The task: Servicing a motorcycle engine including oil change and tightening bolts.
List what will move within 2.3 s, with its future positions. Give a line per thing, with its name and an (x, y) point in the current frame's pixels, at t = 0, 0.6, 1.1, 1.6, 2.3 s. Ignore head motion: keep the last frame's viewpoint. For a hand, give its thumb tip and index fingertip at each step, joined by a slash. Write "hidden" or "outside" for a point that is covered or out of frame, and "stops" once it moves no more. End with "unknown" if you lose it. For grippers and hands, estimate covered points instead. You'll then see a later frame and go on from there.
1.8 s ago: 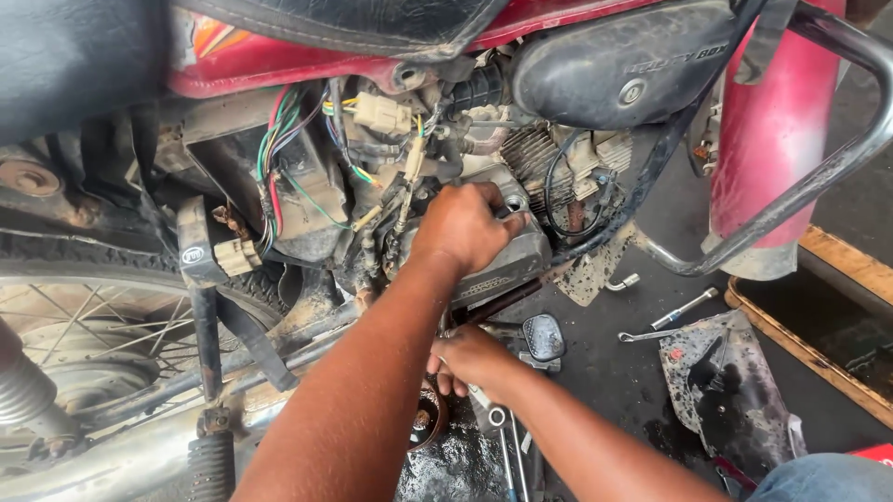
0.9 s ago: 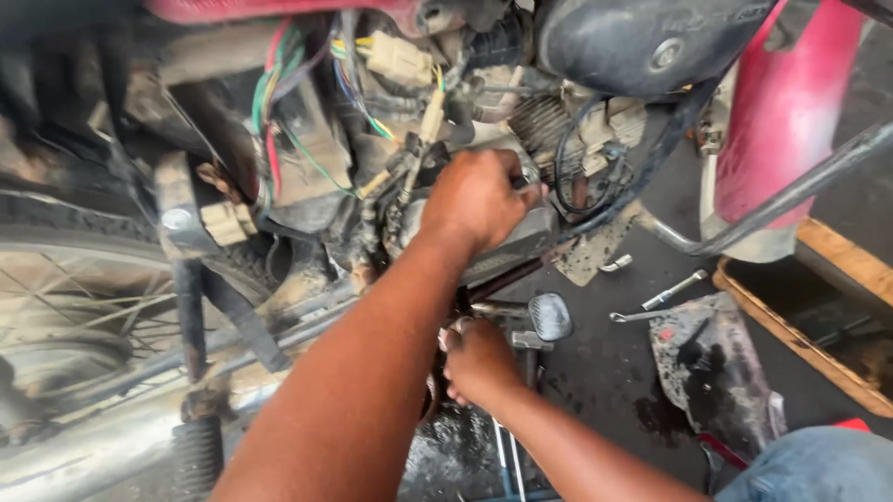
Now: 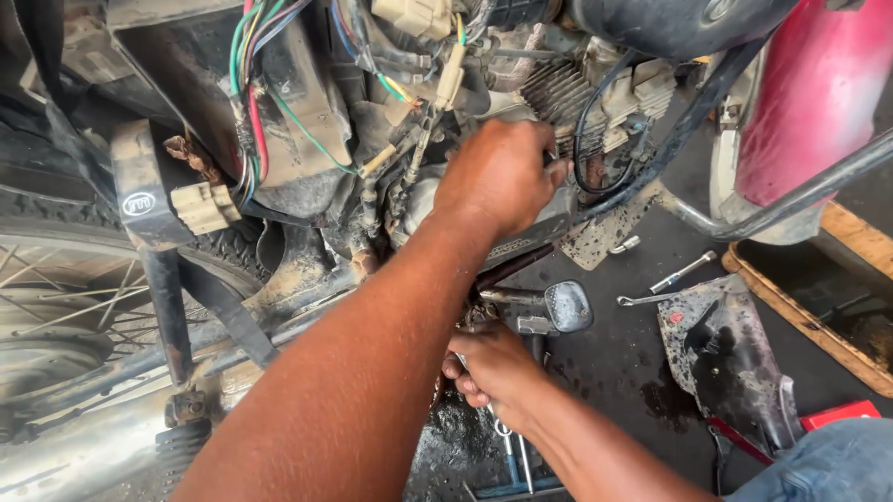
silver ring spanner: (491, 407) (463, 434) (457, 442) (452, 449) (448, 455)
right hand: (440, 339)/(445, 360) (431, 344)/(433, 367) (421, 337)/(415, 364) (434, 340)/(421, 364) (430, 333)/(430, 371)

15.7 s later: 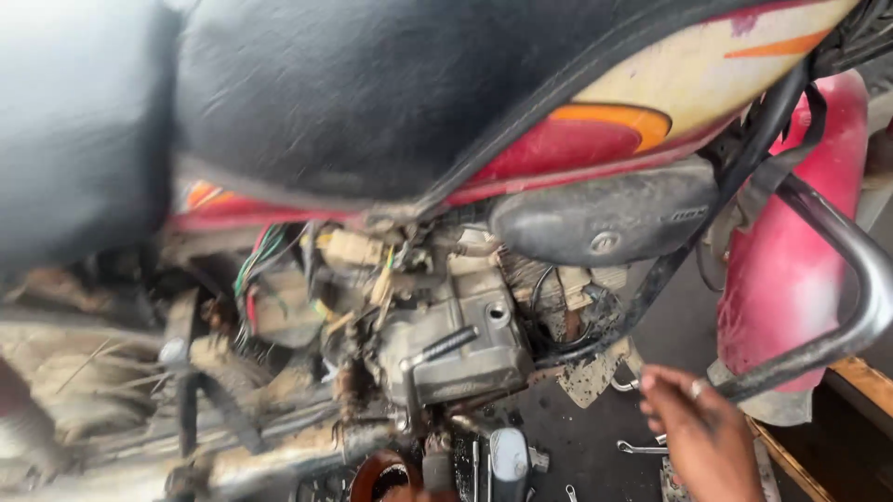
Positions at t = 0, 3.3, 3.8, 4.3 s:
right hand: (653, 384)/(648, 378) outside outside outside

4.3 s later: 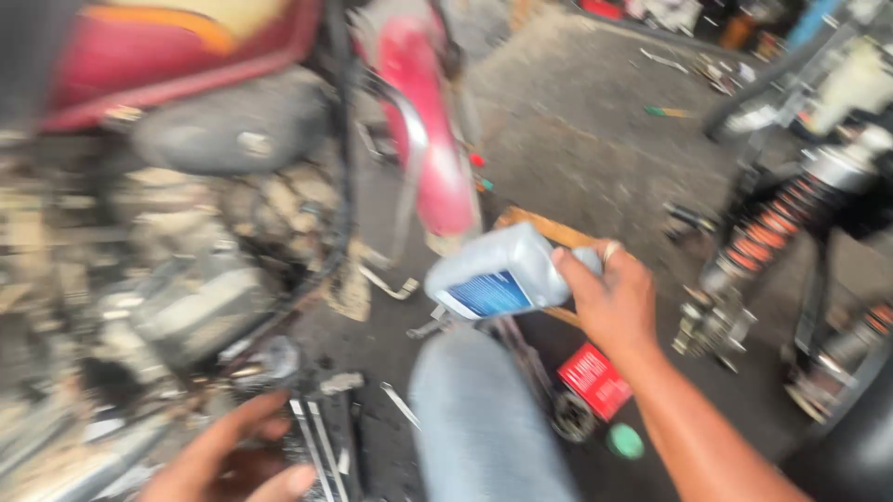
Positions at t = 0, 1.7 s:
grey oil bottle with blue label: (502, 275) (120, 379)
left hand: (296, 470)/(267, 408) outside/(32, 449)

